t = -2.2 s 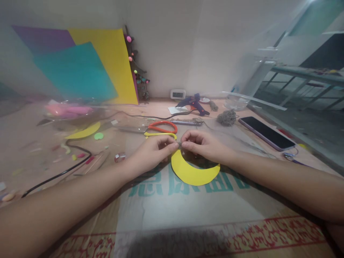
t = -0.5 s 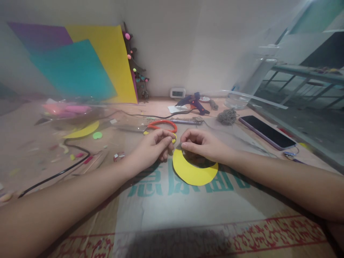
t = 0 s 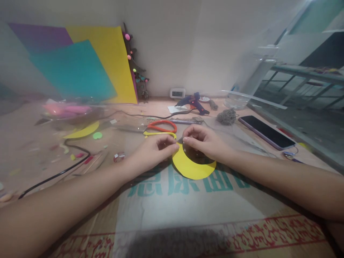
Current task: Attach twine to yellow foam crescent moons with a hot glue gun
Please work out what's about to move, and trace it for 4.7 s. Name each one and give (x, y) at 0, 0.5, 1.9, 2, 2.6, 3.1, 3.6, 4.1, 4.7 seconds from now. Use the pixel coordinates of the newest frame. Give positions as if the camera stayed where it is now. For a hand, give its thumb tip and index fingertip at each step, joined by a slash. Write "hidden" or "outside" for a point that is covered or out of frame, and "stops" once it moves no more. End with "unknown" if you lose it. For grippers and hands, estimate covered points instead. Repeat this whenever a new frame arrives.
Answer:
yellow foam crescent moon: (191, 171) (189, 168) (189, 167) (189, 167) (189, 168) (190, 168) (190, 168) (194, 166) (202, 162)
left hand: (179, 145)/(177, 150) (179, 143)/(175, 148) (178, 143)/(175, 147) (178, 143)/(175, 147) (178, 143)/(175, 147) (178, 143)/(175, 147) (179, 144)/(176, 148) (178, 142)/(173, 143) (178, 141)/(175, 142)
right hand: (182, 139)/(185, 140) (181, 142)/(184, 142) (190, 132)/(186, 129) (190, 132)/(187, 129) (190, 138)/(186, 130) (191, 139)/(186, 130) (194, 141)/(191, 132) (191, 142)/(187, 133) (181, 141)/(180, 150)

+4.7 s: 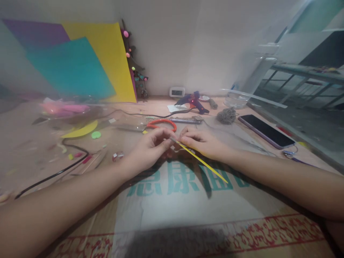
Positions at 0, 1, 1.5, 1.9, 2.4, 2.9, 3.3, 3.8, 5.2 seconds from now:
yellow foam crescent moon: (202, 161) (178, 164) (178, 163) (178, 164) (177, 163) (177, 163) (176, 163) stops
strand of twine: (180, 144) (184, 143) (185, 143) (190, 146) (191, 148) (190, 147) (183, 145) (181, 147) (182, 148)
blue hot glue gun: (192, 100) (192, 100) (192, 100) (192, 100) (191, 99) (198, 93) (218, 116) (214, 141) (213, 141)
left hand: (178, 140)/(175, 141) (178, 143)/(173, 153) (178, 143)/(171, 153) (179, 143)/(170, 154) stops
right hand: (180, 140)/(180, 149) (186, 135)/(186, 130) (192, 140)/(187, 133) (194, 122)/(194, 128) (195, 106)/(198, 104) (194, 101)/(199, 105) (202, 124)/(199, 126) (199, 149)/(201, 149) (196, 148)/(204, 149)

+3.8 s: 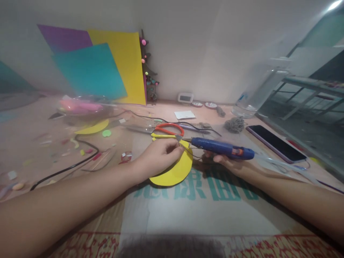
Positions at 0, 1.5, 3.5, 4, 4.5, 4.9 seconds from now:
blue hot glue gun: (224, 149) (222, 149) (223, 148) (222, 147) (230, 129) (223, 102)
right hand: (207, 156)/(209, 156) (204, 155)/(211, 157) (204, 152)/(212, 153) (205, 150)/(213, 153) (218, 133)/(219, 146) (212, 108)/(213, 116)

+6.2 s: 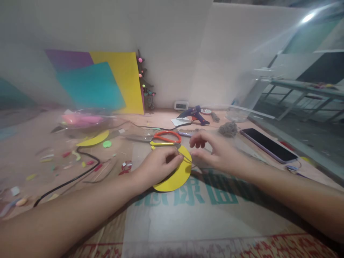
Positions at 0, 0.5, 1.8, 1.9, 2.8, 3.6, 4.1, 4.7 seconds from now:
yellow foam crescent moon: (181, 176) (181, 176) (184, 184) (184, 184) (184, 184) (183, 190) (184, 191) (182, 175)
strand of twine: (189, 161) (187, 153) (190, 149) (190, 149) (186, 153) (187, 158) (187, 158) (191, 147)
left hand: (182, 156)/(177, 165) (182, 157)/(174, 166) (186, 166)/(176, 174) (186, 165)/(176, 173) (186, 167)/(175, 173) (187, 171)/(179, 177) (188, 173)/(180, 178) (168, 133)/(172, 148)
right hand: (190, 150)/(191, 146) (191, 154)/(191, 150) (194, 145)/(187, 142) (195, 143)/(188, 138) (188, 152)/(185, 152) (187, 152)/(186, 156) (187, 156)/(188, 159) (190, 142)/(194, 148)

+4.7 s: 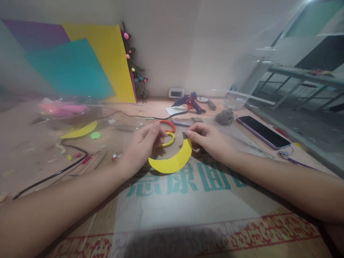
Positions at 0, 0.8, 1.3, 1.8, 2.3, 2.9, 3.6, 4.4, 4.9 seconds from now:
yellow foam crescent moon: (175, 164) (181, 166) (180, 171) (178, 176) stops
strand of twine: (185, 135) (183, 140) (183, 142) (181, 145) (184, 142) (184, 140) (183, 141) (179, 142) (179, 142)
left hand: (159, 121)/(164, 137) (182, 155)/(179, 154) (181, 151)/(180, 155) (181, 156)/(177, 162) (182, 155)/(176, 161) stops
right hand: (184, 131)/(188, 136) (183, 136)/(186, 142) (182, 138)/(184, 143) (186, 134)/(182, 142) (189, 129)/(187, 132) (190, 135)/(188, 132) (187, 132)/(185, 131) (181, 139)/(184, 142) (182, 137)/(183, 137)

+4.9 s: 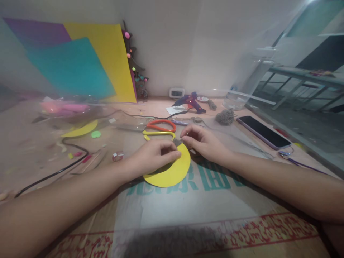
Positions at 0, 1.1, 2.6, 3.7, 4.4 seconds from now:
yellow foam crescent moon: (178, 173) (180, 166) (183, 170) (181, 169) (187, 134)
strand of twine: (180, 141) (177, 135) (177, 136) (176, 136) (196, 127)
left hand: (181, 153)/(174, 160) (174, 134)/(173, 137) (172, 136)/(174, 136) (173, 136)/(174, 135) (175, 137)/(177, 137)
right hand: (182, 136)/(183, 136) (181, 141)/(187, 150) (181, 140)/(188, 149) (181, 141)/(189, 150) (194, 133)/(203, 137)

